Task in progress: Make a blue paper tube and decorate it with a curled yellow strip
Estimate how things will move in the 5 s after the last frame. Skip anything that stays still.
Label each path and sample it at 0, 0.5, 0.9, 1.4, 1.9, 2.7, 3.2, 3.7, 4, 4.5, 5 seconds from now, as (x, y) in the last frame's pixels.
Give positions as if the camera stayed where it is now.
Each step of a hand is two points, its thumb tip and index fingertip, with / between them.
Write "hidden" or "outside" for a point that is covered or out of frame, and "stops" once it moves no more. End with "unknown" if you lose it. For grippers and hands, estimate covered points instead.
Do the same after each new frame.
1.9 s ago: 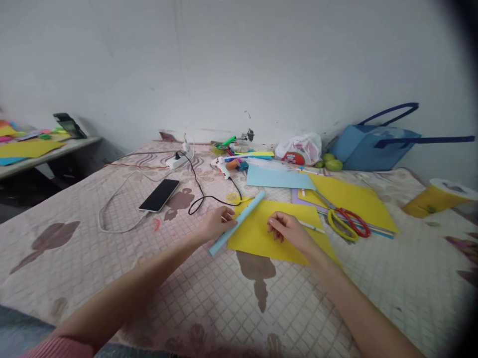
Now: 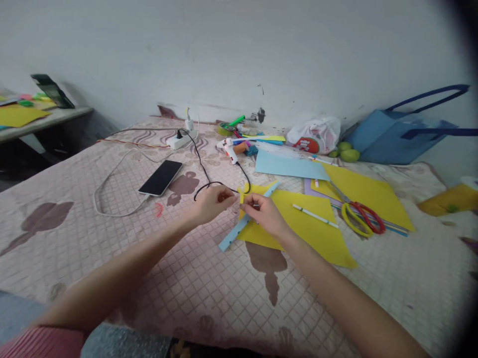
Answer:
narrow yellow paper strip: (242, 198) (240, 204) (240, 207) (238, 206) (238, 206) (225, 203) (230, 204) stops
white hot glue gun: (228, 149) (228, 149) (228, 149) (228, 149) (233, 159) (248, 187) (247, 204) stops
left hand: (234, 199)/(233, 201) (242, 207)/(234, 212) (243, 217)/(236, 223) (241, 216)/(235, 221) (241, 214)/(234, 220) (227, 209)/(222, 213) (231, 213)/(226, 219) (233, 214)/(227, 220) (234, 215)/(229, 221) stops
right hand: (241, 206)/(246, 210) (247, 210)/(247, 212) (255, 220)/(253, 222) (236, 159)/(240, 158) unknown

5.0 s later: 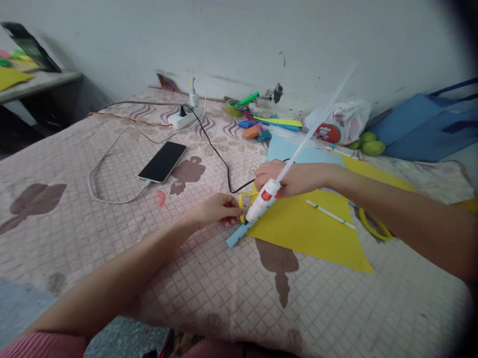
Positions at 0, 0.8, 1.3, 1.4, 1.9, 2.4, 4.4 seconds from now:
white hot glue gun: (264, 200) (273, 181) (271, 183) (272, 182) (269, 196) (264, 199) (239, 135)
right hand: (269, 196)/(269, 197) (280, 183)/(272, 183) (278, 185)/(271, 184) (278, 185)/(271, 183) (276, 194)/(270, 195) (272, 196)/(269, 196) (238, 145)/(241, 144)

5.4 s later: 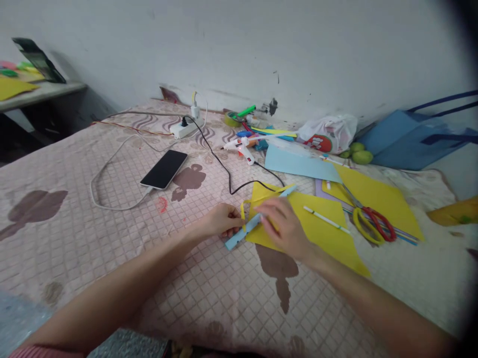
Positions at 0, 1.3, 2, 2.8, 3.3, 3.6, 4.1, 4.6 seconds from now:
right hand: (265, 216)/(255, 207) (264, 249)/(249, 248) (262, 248)/(248, 248) (263, 249)/(247, 247) (262, 248)/(247, 246) (264, 248)/(248, 245) (279, 238)/(267, 232) (311, 202)/(311, 197)

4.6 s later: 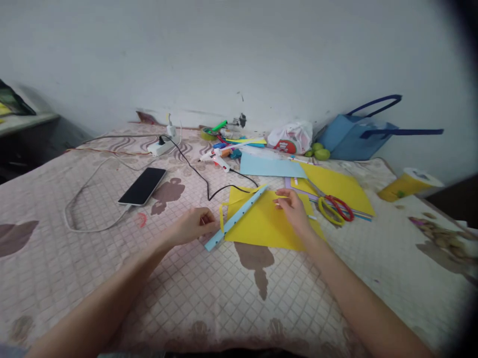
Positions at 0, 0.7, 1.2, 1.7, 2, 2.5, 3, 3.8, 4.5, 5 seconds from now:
light blue paper tube: (238, 217) (247, 220) (200, 182) (189, 202) (192, 204) stops
narrow yellow paper strip: (222, 213) (229, 220) (200, 191) (169, 199) (174, 199) stops
white marker pen: (285, 208) (285, 208) (285, 208) (285, 208) (285, 208) (285, 208) (285, 208) (285, 208) (285, 208) (302, 207)
left hand: (220, 225)/(214, 227) (225, 245)/(222, 242) (178, 215)/(177, 215) (169, 223)/(165, 220) (168, 224)/(162, 218) (219, 223)/(219, 223) (260, 224)/(260, 224) (265, 244)/(267, 238) (266, 251)/(273, 243) unknown
right hand: (278, 197)/(279, 193) (289, 197)/(287, 194) (289, 197)/(287, 194) (288, 197)/(286, 195) (288, 197)/(286, 195) (307, 187)/(303, 192) (299, 203)/(295, 201) (307, 200)/(308, 206) (335, 196)/(333, 200) (296, 212)/(295, 210)

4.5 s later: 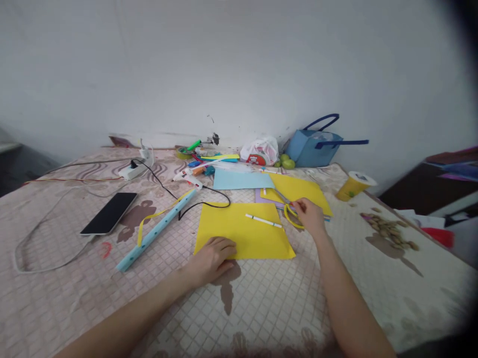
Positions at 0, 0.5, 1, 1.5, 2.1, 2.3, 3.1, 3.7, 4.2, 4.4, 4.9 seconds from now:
yellow paper sheet: (243, 231) (243, 231) (243, 233) (256, 215) (249, 183) (245, 183) (252, 186) stops
white marker pen: (264, 221) (258, 218) (247, 205) (257, 184) (255, 164) (239, 179) (243, 200) stops
scissors with red and yellow handles: (292, 211) (292, 211) (292, 211) (292, 211) (292, 211) (292, 211) (293, 210) (297, 203) (304, 203) stops
right hand: (294, 203)/(294, 206) (263, 222)/(263, 220) (249, 208)/(247, 201) (260, 189)/(260, 188) (254, 166)/(256, 163) (244, 179)/(244, 179) (291, 210)/(296, 206) (294, 204)/(296, 203) (285, 206)/(282, 204) stops

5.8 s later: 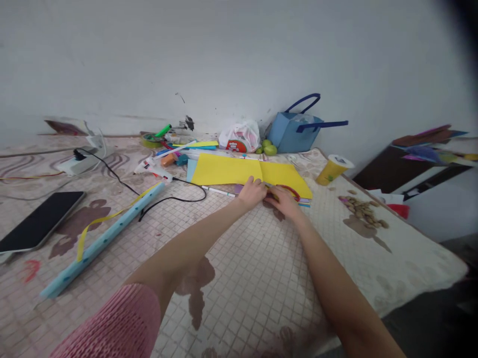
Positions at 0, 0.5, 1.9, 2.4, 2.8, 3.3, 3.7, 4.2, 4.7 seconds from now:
purple paper sheet: (236, 190) (230, 199) (244, 213) (242, 215) (219, 233) (188, 293) (193, 282) (185, 279) (187, 271)
left hand: (263, 192)/(261, 193) (267, 202)/(265, 200) (236, 217)/(236, 218) (245, 217)/(244, 217) (239, 246)/(237, 247) (180, 314)/(189, 299) (169, 310)/(177, 305) (157, 301)/(166, 299) (157, 296)/(159, 296)
right hand: (267, 199)/(265, 195) (272, 204)/(266, 192) (274, 216)/(268, 201) (267, 195)/(261, 190) (267, 192)/(261, 189) (256, 285)/(242, 258) (257, 307)/(243, 300) (271, 281)/(262, 283) (265, 276)/(264, 277)

